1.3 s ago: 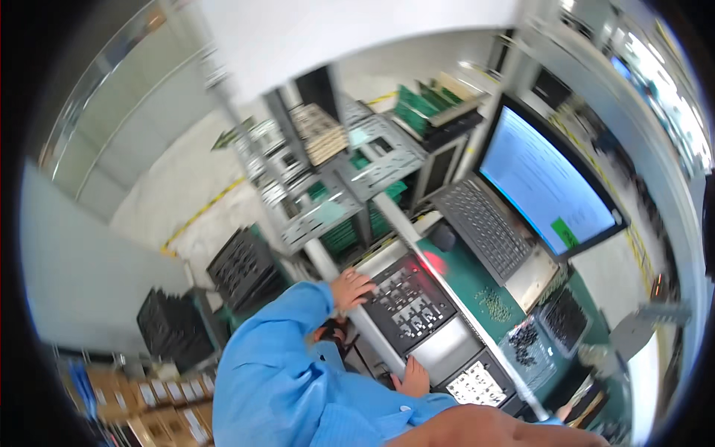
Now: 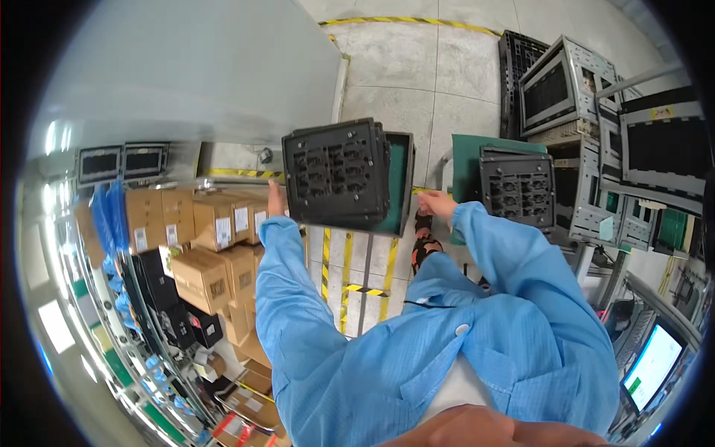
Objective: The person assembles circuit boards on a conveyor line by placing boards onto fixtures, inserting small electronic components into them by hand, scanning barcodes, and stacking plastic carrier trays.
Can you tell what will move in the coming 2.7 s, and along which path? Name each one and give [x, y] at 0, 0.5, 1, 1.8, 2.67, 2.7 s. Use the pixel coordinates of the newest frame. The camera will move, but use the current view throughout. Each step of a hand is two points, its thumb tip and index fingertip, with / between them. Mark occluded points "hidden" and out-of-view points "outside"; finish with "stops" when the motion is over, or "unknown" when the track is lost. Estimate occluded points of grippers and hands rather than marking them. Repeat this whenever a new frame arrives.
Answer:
stack of black carrier trays: [333, 174] [348, 176] [361, 179] [521, 209] [551, 204] [551, 204]
left hand: [276, 178]/[284, 179] [298, 175]/[312, 178] [314, 183]/[333, 186] [469, 164]/[483, 167] [341, 196]/[316, 194] [341, 196]/[319, 194]
right hand: [421, 190]/[421, 200] [405, 161]/[393, 173] [414, 144]/[394, 155] [574, 219]/[570, 214] [404, 224]/[411, 218] [398, 220]/[408, 214]

